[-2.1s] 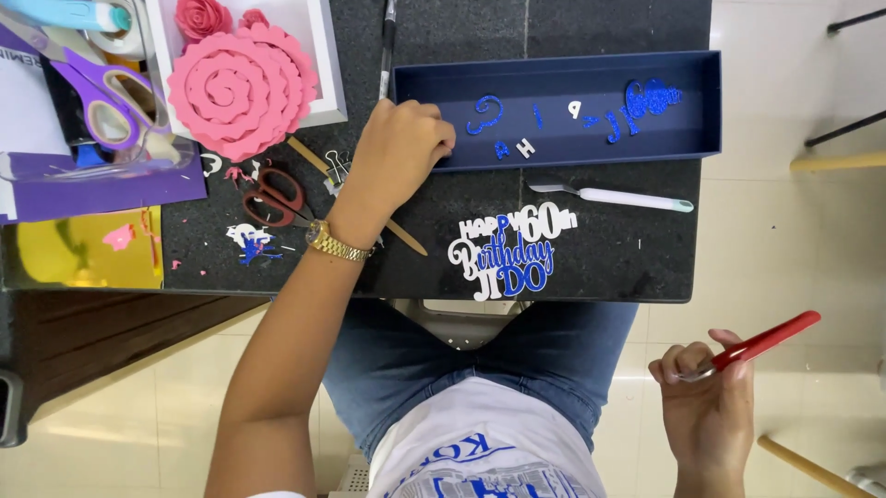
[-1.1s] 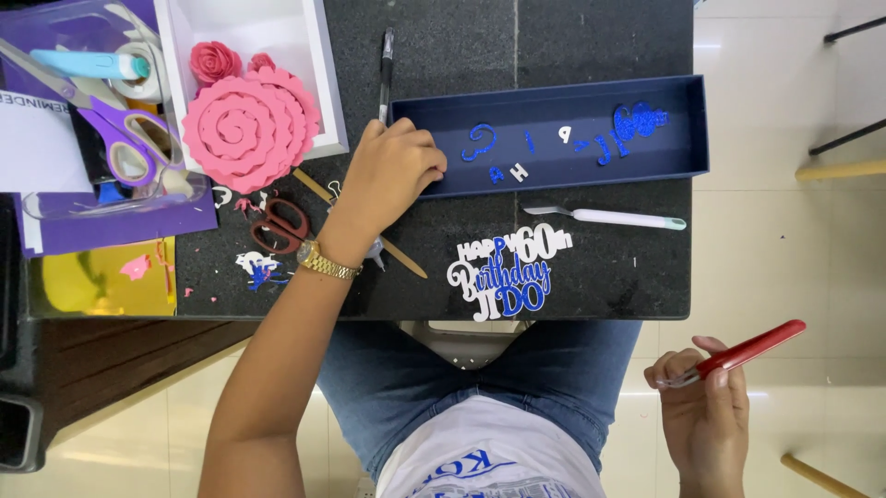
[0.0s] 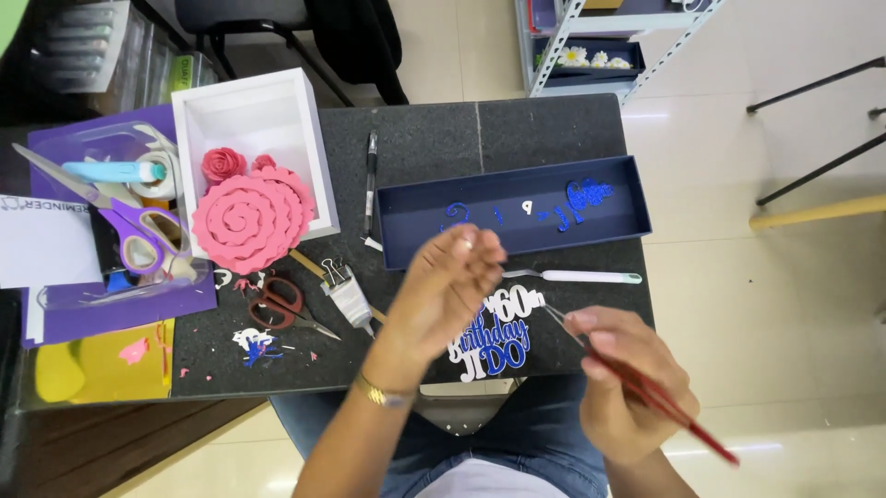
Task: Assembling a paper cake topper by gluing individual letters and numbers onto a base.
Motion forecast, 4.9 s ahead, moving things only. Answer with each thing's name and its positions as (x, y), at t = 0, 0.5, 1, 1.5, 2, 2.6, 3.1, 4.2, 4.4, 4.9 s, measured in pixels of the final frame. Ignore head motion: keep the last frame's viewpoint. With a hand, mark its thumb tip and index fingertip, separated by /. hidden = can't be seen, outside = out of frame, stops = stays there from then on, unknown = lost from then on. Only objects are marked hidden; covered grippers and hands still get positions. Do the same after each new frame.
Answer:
red-handled tweezers: (640, 385) (618, 339) (594, 442) outside outside outside outside outside outside (385, 491)
tiny paper letter piece: (468, 245) (518, 326) (470, 313) (544, 405) (482, 408) outside outside (398, 459) (385, 445) (341, 431)
left hand: (470, 248)/(477, 241) (509, 321)/(524, 325) (464, 315)/(475, 313) (529, 402)/(538, 397) (463, 412)/(478, 404) outside outside (429, 485)/(461, 435) (411, 484)/(437, 438) (351, 464)/(376, 453)
right hand: (591, 360)/(597, 341) (602, 352)/(588, 324) (553, 421)/(559, 408) outside/(614, 485) outside/(550, 495) outside outside/(595, 489) outside/(539, 479) outside/(438, 485) outside/(402, 465)

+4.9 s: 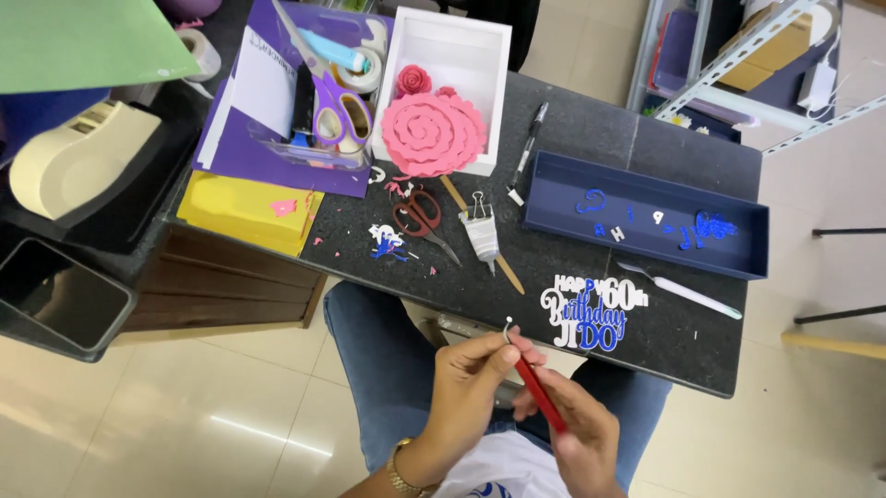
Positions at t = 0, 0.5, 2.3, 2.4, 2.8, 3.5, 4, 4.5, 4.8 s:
red-handled tweezers: (533, 383) (484, 352) (539, 470) (539, 470) (539, 469) (489, 447) (516, 391) (602, 451) (679, 410)
tiny paper letter piece: (509, 320) (481, 311) (594, 421) (594, 421) (595, 421) (536, 386) (597, 390) (633, 392) (648, 393)
glue tube with binder clip: (480, 234) (480, 234) (734, 467) (734, 467) (733, 467) (501, 241) (499, 221) stops
left hand: (517, 347)/(531, 350) (497, 361)/(512, 354) (554, 490)/(553, 485) (554, 490)/(554, 485) (556, 488)/(541, 497) (506, 450)/(521, 450) (517, 394)/(530, 398) (603, 444)/(621, 401) (595, 360)/(611, 330)
right hand: (555, 429)/(541, 372) (496, 379)/(490, 365) (721, 430)/(669, 402) (736, 438)/(688, 402) (765, 449)/(703, 423) (502, 243)/(517, 235) (528, 374)/(520, 396) (609, 446)/(592, 450) (689, 419)/(680, 408)

